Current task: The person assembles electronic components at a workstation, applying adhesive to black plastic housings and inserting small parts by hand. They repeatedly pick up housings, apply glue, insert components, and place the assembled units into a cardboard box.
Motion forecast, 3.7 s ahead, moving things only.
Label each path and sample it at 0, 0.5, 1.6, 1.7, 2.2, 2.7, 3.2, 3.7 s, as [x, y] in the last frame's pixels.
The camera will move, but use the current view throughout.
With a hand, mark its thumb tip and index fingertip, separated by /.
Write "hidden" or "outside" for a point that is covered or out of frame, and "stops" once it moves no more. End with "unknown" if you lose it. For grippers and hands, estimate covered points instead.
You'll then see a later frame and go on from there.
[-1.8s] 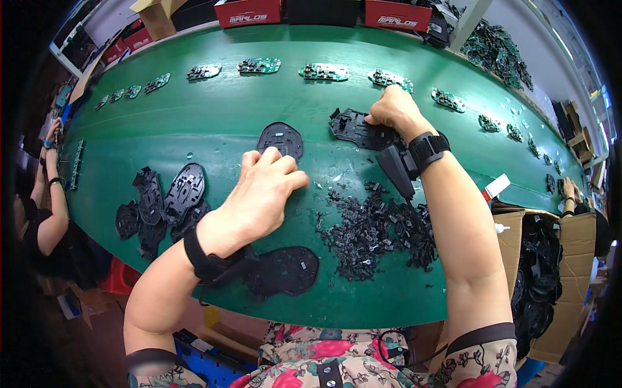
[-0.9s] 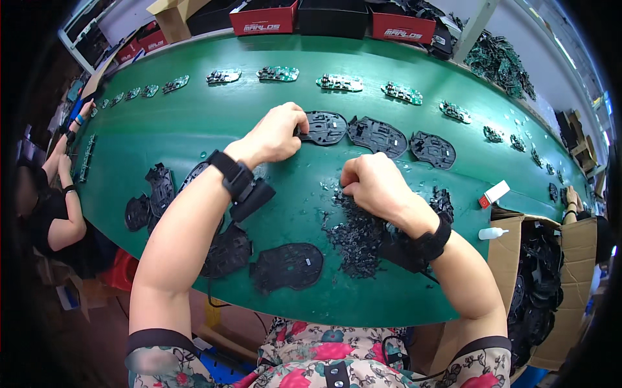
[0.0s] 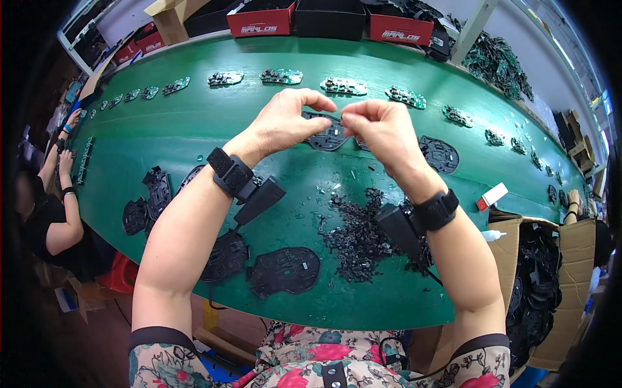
black plastic mouse housing: [284, 272] [284, 272] [284, 272] [284, 272] [284, 272] [284, 272] [284, 267] [287, 259]
left hand: [326, 124]/[330, 112] [342, 99]/[339, 99] [335, 119]/[336, 118] [335, 120]/[335, 117] [340, 120]/[339, 118] [328, 129]/[320, 121] [288, 297]/[289, 249] [292, 284]/[291, 236]
right hand: [344, 118]/[341, 115] [344, 95]/[341, 91] [355, 127]/[352, 123] [353, 128]/[353, 124] [356, 126]/[357, 123] [394, 112]/[394, 110] [403, 200]/[407, 194] [394, 158]/[390, 155]

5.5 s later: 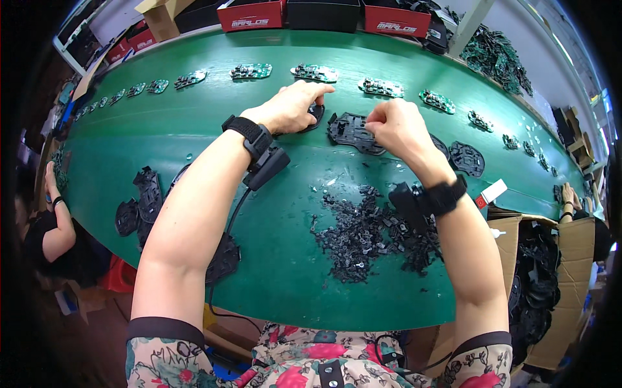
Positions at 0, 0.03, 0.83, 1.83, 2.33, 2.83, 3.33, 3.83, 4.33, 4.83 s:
left hand: [310, 122]/[332, 90] [310, 122]/[332, 91] [287, 131]/[292, 99] [340, 178]/[346, 166] [323, 143]/[336, 138] [331, 96]/[327, 94] [327, 107]/[325, 102] [330, 105]/[317, 98] [339, 103]/[319, 93] [203, 142]/[201, 140]
right hand: [374, 126]/[370, 126] [374, 129]/[370, 128] [369, 189]/[368, 184] [351, 161]/[343, 154] [336, 146]/[335, 134] [352, 88]/[352, 87] [344, 109]/[347, 105] [343, 110]/[347, 105] [348, 101]/[351, 103] [394, 161]/[397, 157]

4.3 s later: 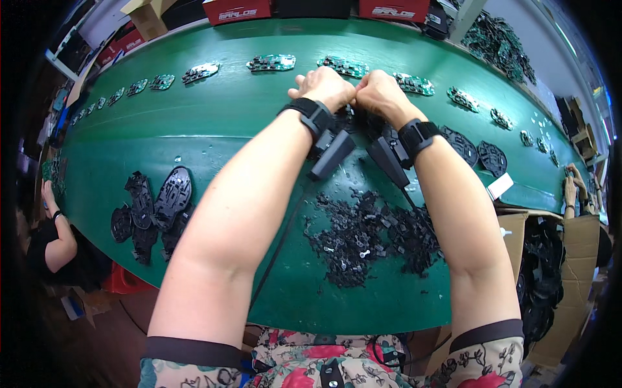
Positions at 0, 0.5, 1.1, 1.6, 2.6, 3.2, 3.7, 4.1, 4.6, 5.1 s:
black plastic mouse housing: [172, 196] [172, 196] [182, 195] [224, 163] [222, 158] [228, 149] [292, 106] [299, 103] [313, 106] [313, 106]
left hand: [351, 96]/[329, 85] [213, 145]/[210, 143] [196, 203]/[188, 172] [235, 184]/[235, 147] [211, 197]/[207, 158] [208, 174]/[203, 142] [268, 124]/[268, 95] [275, 120]/[270, 95] [211, 242]/[201, 204] [208, 276]/[195, 243]
right hand: [360, 94]/[362, 95] [415, 161]/[416, 156] [407, 218]/[399, 216] [414, 171]/[412, 163] [416, 172]/[418, 165] [397, 184]/[396, 182] [408, 175]/[408, 169] [393, 179]/[398, 172] [356, 112]/[358, 109] [389, 106]/[389, 101]

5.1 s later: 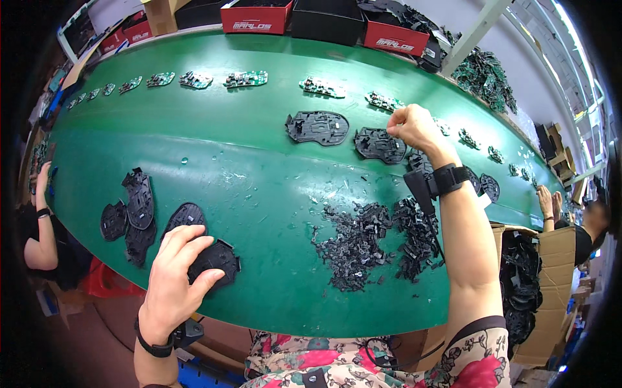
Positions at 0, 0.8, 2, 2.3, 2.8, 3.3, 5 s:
black plastic mouse housing: [317, 127] [317, 127] [317, 127] [317, 127] [317, 127] [317, 127] [338, 139]
left hand: [215, 276]/[207, 241] [327, 195]/[327, 180] [347, 204]/[353, 201] [357, 201]/[354, 194] [348, 193]/[344, 187] [348, 170]/[345, 170] [321, 146]/[323, 130]
right hand: [390, 132]/[390, 128] [388, 136]/[393, 133] [391, 169]/[386, 165] [396, 170]/[393, 165] [422, 145]/[417, 137] [362, 178]/[359, 171] [344, 123]/[345, 122]

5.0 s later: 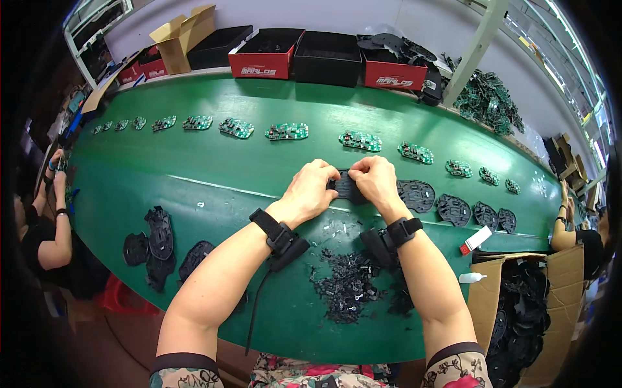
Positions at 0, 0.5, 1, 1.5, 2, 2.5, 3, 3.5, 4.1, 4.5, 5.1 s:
black plastic mouse housing: [349, 186] [350, 189] [329, 190] [335, 189] stops
small black plastic part: hidden hidden hidden hidden hidden [367, 209] [373, 220] [357, 199] hidden hidden hidden
left hand: [333, 195]/[334, 180] [336, 200]/[337, 180] [307, 198]/[312, 178] [314, 236]/[316, 227] [309, 234]/[308, 227] [363, 211]/[374, 216] [367, 220]/[370, 222] [357, 198]/[354, 201] [338, 177]/[337, 175] [342, 178]/[341, 175] [338, 175]/[334, 173]
right hand: [353, 171]/[354, 170] [357, 173]/[367, 171] [391, 214]/[392, 208] [354, 244]/[357, 241] [357, 244]/[357, 240] [366, 216]/[371, 214] [378, 216]/[374, 213] [362, 197]/[362, 197] [356, 179]/[357, 178] stops

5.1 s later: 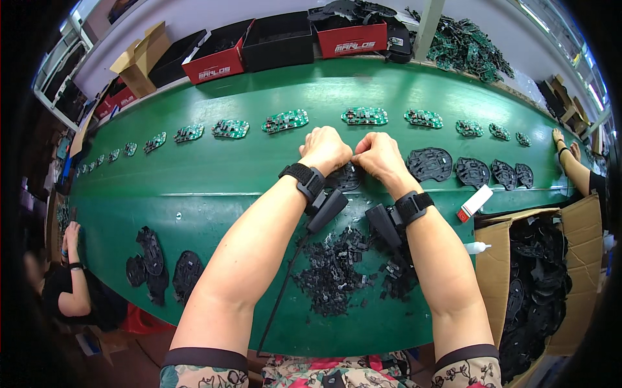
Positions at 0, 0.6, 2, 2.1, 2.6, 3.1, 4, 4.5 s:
black plastic mouse housing: hidden hidden [233, 292] [235, 256] [269, 169] [276, 161] [281, 163] [273, 163]
left hand: [337, 156]/[333, 154] [347, 153]/[339, 147] [225, 275]/[217, 254] [220, 237]/[211, 219] [253, 157]/[236, 158] [261, 151]/[240, 150] [262, 163]/[259, 153] [280, 187]/[280, 174]
right hand: [357, 159]/[359, 154] [355, 157]/[364, 151] [356, 223]/[357, 217] [356, 221]/[357, 215] [350, 276]/[341, 262] [350, 264]/[344, 254] [336, 234]/[330, 227] [320, 214]/[316, 204]

